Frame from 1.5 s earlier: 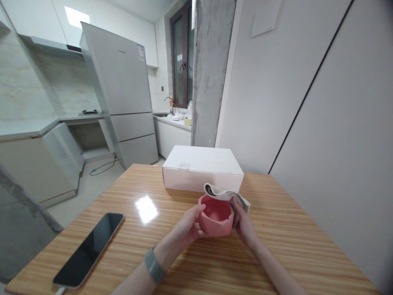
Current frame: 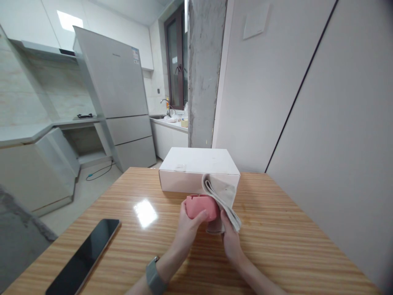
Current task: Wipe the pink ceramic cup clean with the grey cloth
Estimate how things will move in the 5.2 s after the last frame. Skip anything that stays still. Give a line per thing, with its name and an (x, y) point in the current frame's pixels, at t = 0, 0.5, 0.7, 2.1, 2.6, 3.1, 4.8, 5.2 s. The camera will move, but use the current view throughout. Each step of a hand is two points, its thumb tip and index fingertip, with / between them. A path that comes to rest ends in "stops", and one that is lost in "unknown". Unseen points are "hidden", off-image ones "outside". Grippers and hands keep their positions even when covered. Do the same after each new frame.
pink ceramic cup: (201, 208) (213, 211) (210, 210) (203, 207) (209, 206) (206, 206) (211, 205) (210, 206)
left hand: (204, 208)/(195, 198) (199, 207)/(212, 203) (198, 206)/(206, 201) (199, 202)/(199, 196) (197, 205)/(208, 200) (192, 198)/(198, 194) (196, 200)/(200, 192) (192, 197)/(200, 196)
right hand: (220, 210)/(217, 203) (231, 197)/(219, 196) (229, 199)/(220, 196) (219, 216)/(220, 208) (229, 202)/(221, 193) (223, 208)/(222, 201) (230, 204)/(228, 197) (227, 205)/(227, 202)

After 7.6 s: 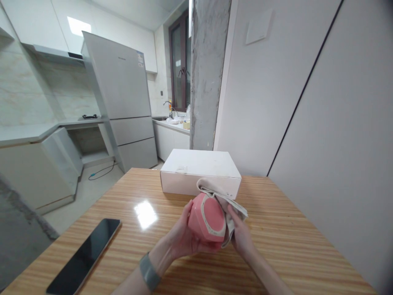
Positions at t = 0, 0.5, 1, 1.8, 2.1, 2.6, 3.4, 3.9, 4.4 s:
pink ceramic cup: (208, 218) (204, 211) (201, 210) (207, 209) (205, 209) stops
grey cloth: (226, 206) (225, 210) (221, 212) (223, 216) (222, 216) (222, 213) stops
left hand: (191, 201)/(219, 220) (190, 199)/(212, 214) (197, 206)/(206, 204) (204, 210)/(194, 195) (206, 216)/(194, 192) (206, 214)/(196, 192) (203, 210)/(195, 191) (209, 223)/(196, 193) (206, 213)/(192, 193)
right hand: (227, 205)/(221, 199) (225, 204)/(217, 199) (221, 204)/(214, 200) (222, 204)/(214, 203) (220, 205)/(213, 203) (221, 204)/(215, 202) (223, 204)/(218, 202) stops

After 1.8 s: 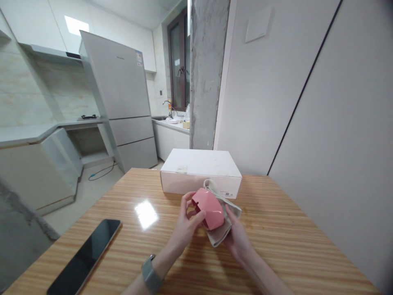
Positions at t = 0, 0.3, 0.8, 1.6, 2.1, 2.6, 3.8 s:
left hand: (205, 210)/(195, 194) (207, 216)/(195, 192) (207, 214)/(196, 191) (204, 210)/(195, 191) (210, 223)/(197, 192) (207, 213)/(192, 192) (209, 223)/(200, 193)

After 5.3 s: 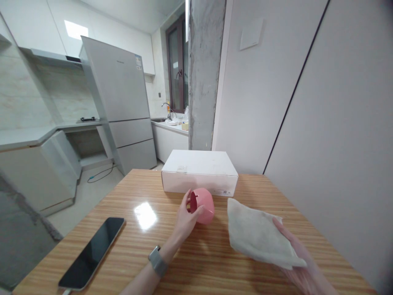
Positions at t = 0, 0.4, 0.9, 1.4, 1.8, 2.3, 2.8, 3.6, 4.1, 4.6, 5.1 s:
pink ceramic cup: (202, 206) (223, 211) (259, 217) (261, 215) (257, 214) stops
grey cloth: (258, 235) (294, 275) (303, 272) stops
left hand: (202, 205)/(191, 191) (230, 221)/(217, 190) (275, 229)/(260, 194) (274, 232)/(266, 209) (196, 248)/(195, 266) (197, 254)/(195, 271) stops
right hand: (267, 224)/(260, 221) (295, 267)/(284, 246) (307, 267)/(296, 233) unknown

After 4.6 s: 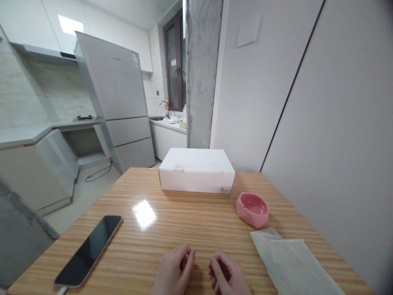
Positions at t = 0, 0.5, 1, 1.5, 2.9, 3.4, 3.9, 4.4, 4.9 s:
pink ceramic cup: (252, 210) (252, 210) (252, 210) (255, 211) (155, 197) stops
grey cloth: (289, 263) (289, 263) (289, 263) (289, 263) (289, 263) (189, 245) (137, 251) stops
left hand: (193, 251)/(192, 266) (194, 251)/(192, 267) (213, 244)/(211, 232) (270, 226)/(250, 195) (253, 242)/(246, 245) (174, 231)/(174, 232) (130, 235)/(126, 228) (207, 252)/(208, 266) (206, 253)/(208, 267)
right hand: (209, 256)/(209, 272) (209, 256)/(209, 272) (211, 258)/(210, 276) (232, 249)/(225, 272) unknown

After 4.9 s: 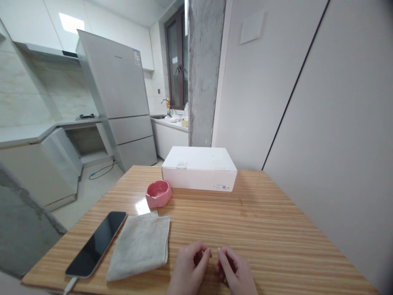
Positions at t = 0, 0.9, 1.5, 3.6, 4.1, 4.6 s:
grey cloth: (141, 245) (141, 245) (141, 245) (141, 245) (173, 251) (214, 259)
left hand: (209, 248)/(211, 261) (210, 250)/(211, 264) (210, 249)/(212, 264) (181, 229)/(178, 212) unknown
right hand: (217, 249)/(218, 268) (216, 249)/(218, 268) (217, 250)/(218, 269) (219, 249)/(220, 269) (218, 248)/(219, 268) (230, 234)/(208, 243)

